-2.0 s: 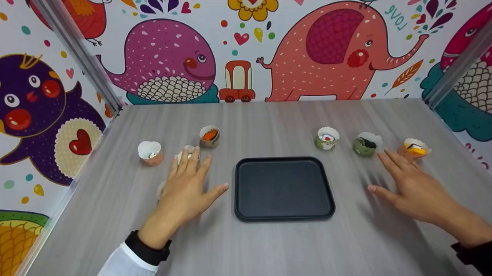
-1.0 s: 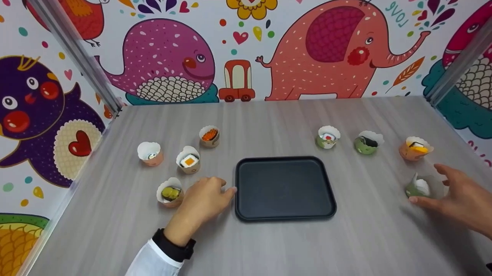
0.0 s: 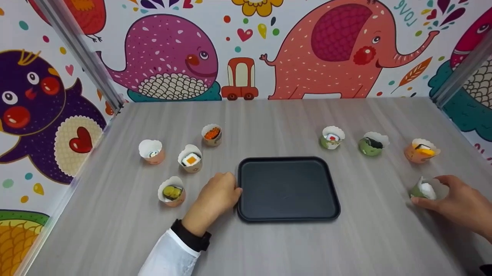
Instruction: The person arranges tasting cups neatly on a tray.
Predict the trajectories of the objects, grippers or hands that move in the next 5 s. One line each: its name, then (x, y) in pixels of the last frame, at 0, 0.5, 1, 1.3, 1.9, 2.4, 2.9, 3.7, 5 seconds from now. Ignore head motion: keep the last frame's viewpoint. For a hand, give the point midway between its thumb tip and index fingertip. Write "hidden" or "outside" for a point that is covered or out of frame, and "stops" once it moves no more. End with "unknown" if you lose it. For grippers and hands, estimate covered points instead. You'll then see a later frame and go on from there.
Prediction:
green paper cup with white sushi: (427, 190) (425, 190) (423, 183) (408, 177) (361, 166) (315, 165) (276, 161) (249, 164) (251, 164)
right hand: (426, 195) (425, 196) (423, 189) (407, 181) (358, 170) (314, 167) (275, 165) (249, 168) (295, 150)

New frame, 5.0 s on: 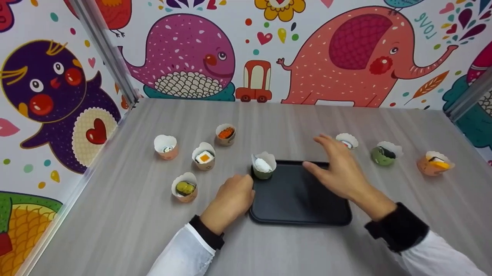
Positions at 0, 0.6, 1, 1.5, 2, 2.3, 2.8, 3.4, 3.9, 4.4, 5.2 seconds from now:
orange paper cup with yellow egg sushi: (435, 163) (435, 163) (435, 163) (435, 163) (432, 162) (433, 162) (433, 161) (434, 156) (420, 149) (388, 146) (312, 154)
right hand: (310, 154) (385, 159) (431, 152) (444, 155) (434, 161) (432, 164) (434, 164) (433, 158) (418, 149) (383, 144) (308, 155)

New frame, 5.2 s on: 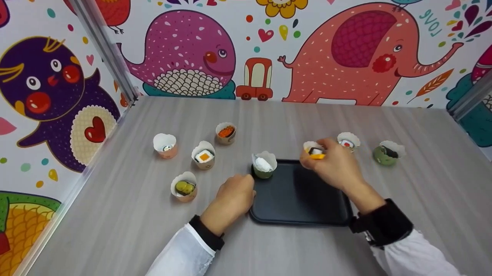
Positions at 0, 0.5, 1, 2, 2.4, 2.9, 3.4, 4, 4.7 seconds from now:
orange paper cup with yellow egg sushi: (314, 154) (292, 163) (287, 167) stops
right hand: (309, 154) (290, 162) (286, 169) (318, 159) (348, 154) (373, 146) (388, 146) (387, 154) (386, 150)

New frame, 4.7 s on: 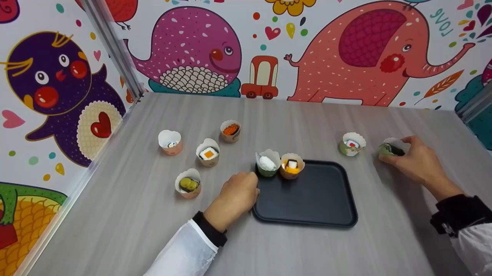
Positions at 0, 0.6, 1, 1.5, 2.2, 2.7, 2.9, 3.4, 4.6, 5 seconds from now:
green paper cup with dark seaweed sushi: (393, 150) (380, 144) (361, 147) (332, 154) (316, 165) stops
right hand: (392, 151) (376, 147) (356, 149) (329, 157) (315, 169) (314, 171) (321, 170) (345, 156) (351, 145) (349, 147)

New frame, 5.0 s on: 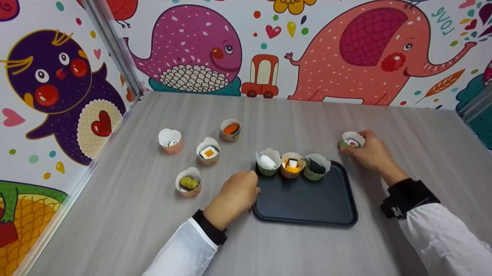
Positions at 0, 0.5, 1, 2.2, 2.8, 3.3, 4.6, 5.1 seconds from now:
green paper cup with red-centered sushi roll: (352, 142) (359, 138) (366, 141) (346, 165) (342, 168) (341, 169) (338, 171) (338, 171)
right hand: (350, 146) (358, 141) (363, 144) (342, 168) (338, 172) (336, 173) (342, 176) (348, 194)

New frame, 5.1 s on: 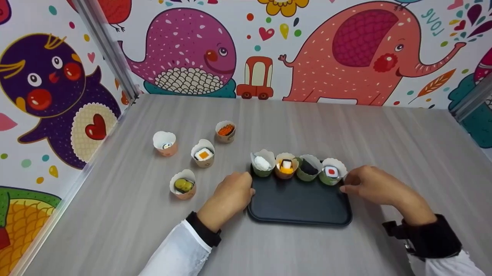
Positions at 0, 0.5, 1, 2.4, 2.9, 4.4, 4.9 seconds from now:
pink paper cup with yellow-green sushi: (183, 185) (183, 185) (183, 185) (183, 185) (186, 182) (236, 177) (282, 182)
left hand: (251, 195) (251, 195) (251, 188) (190, 185) (189, 187) (240, 180) (287, 186)

